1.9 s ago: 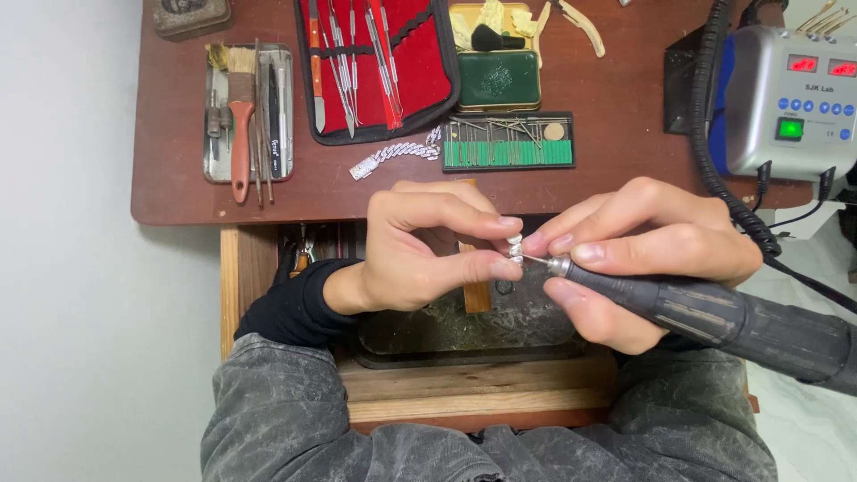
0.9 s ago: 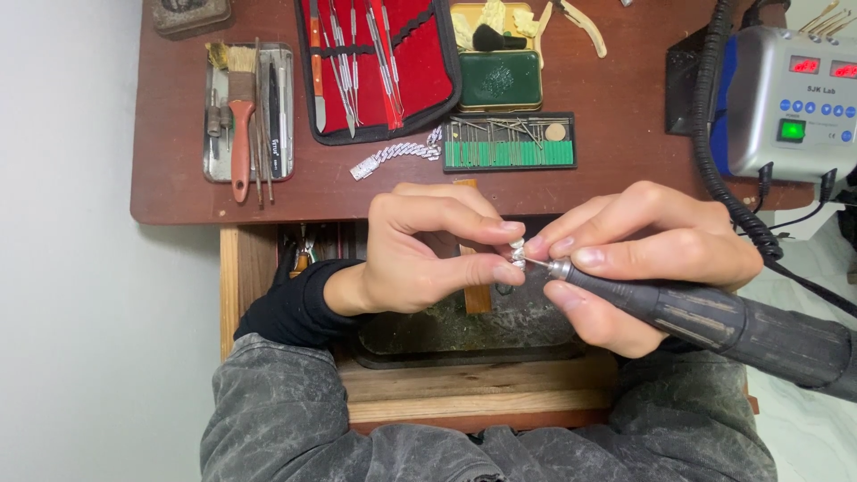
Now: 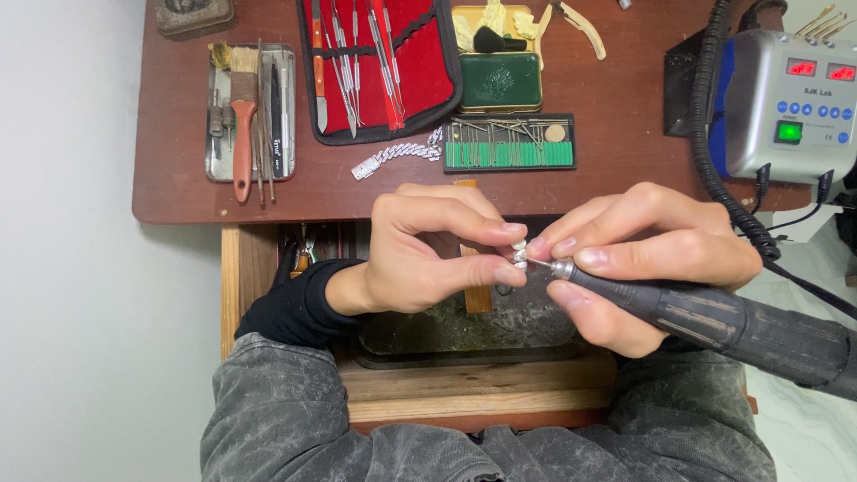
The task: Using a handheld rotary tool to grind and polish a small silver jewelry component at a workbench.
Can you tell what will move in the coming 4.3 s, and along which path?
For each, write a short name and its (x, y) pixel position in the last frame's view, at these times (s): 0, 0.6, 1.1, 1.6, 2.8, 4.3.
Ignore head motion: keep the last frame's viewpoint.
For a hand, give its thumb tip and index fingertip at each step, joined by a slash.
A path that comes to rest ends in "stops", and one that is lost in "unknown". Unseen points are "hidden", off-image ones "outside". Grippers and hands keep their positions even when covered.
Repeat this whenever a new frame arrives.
black rotary tool handpiece: (704, 317) (705, 319) (707, 313) (708, 313) (710, 308) (693, 258)
small silver jewelry piece: (520, 253) (519, 255) (519, 263) (519, 262) (518, 264) (506, 227)
left hand: (519, 281)/(511, 239) (520, 282)/(510, 241) (521, 290)/(514, 247) (520, 289)/(514, 249) (521, 290)/(514, 247) (515, 250)/(493, 224)
right hand: (559, 286)/(590, 261) (559, 291)/(588, 266) (562, 292)/(591, 269) (564, 292)/(592, 268) (566, 291)/(589, 269) (533, 248)/(564, 219)

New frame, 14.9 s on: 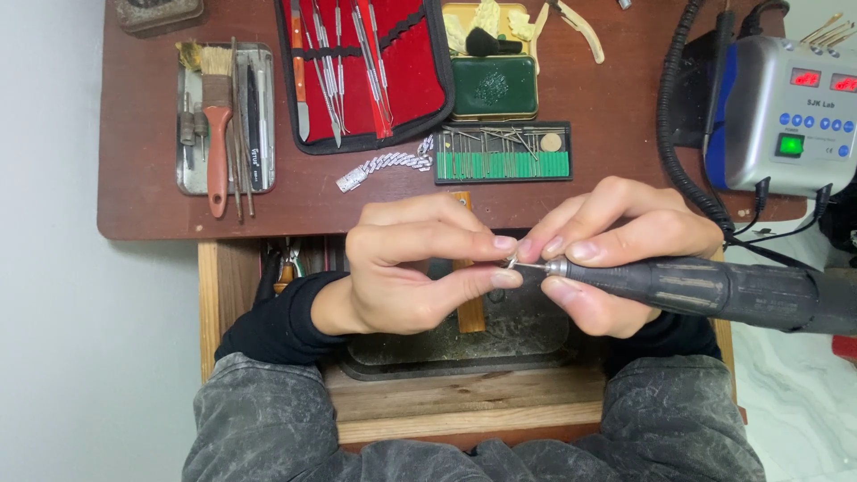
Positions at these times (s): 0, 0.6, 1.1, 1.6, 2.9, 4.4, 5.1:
black rotary tool handpiece: (707, 288) (708, 289) (710, 288) (709, 287) (711, 291) (711, 291) (713, 306)
left hand: (515, 282)/(504, 248) (516, 280)/(503, 250) (515, 280)/(503, 250) (515, 280)/(503, 250) (519, 284)/(505, 259) (522, 290)/(504, 266) (523, 286)/(496, 262)

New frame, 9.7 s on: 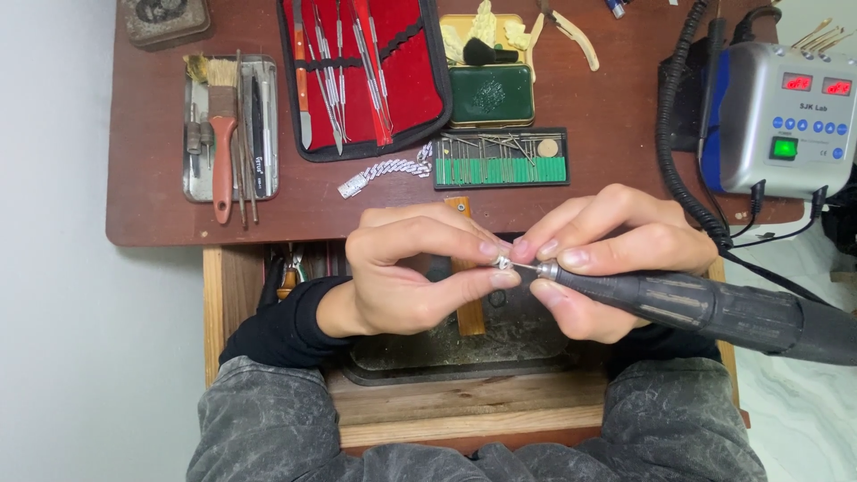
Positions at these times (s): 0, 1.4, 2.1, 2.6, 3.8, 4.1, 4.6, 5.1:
black rotary tool handpiece: (699, 304) (702, 287) stops

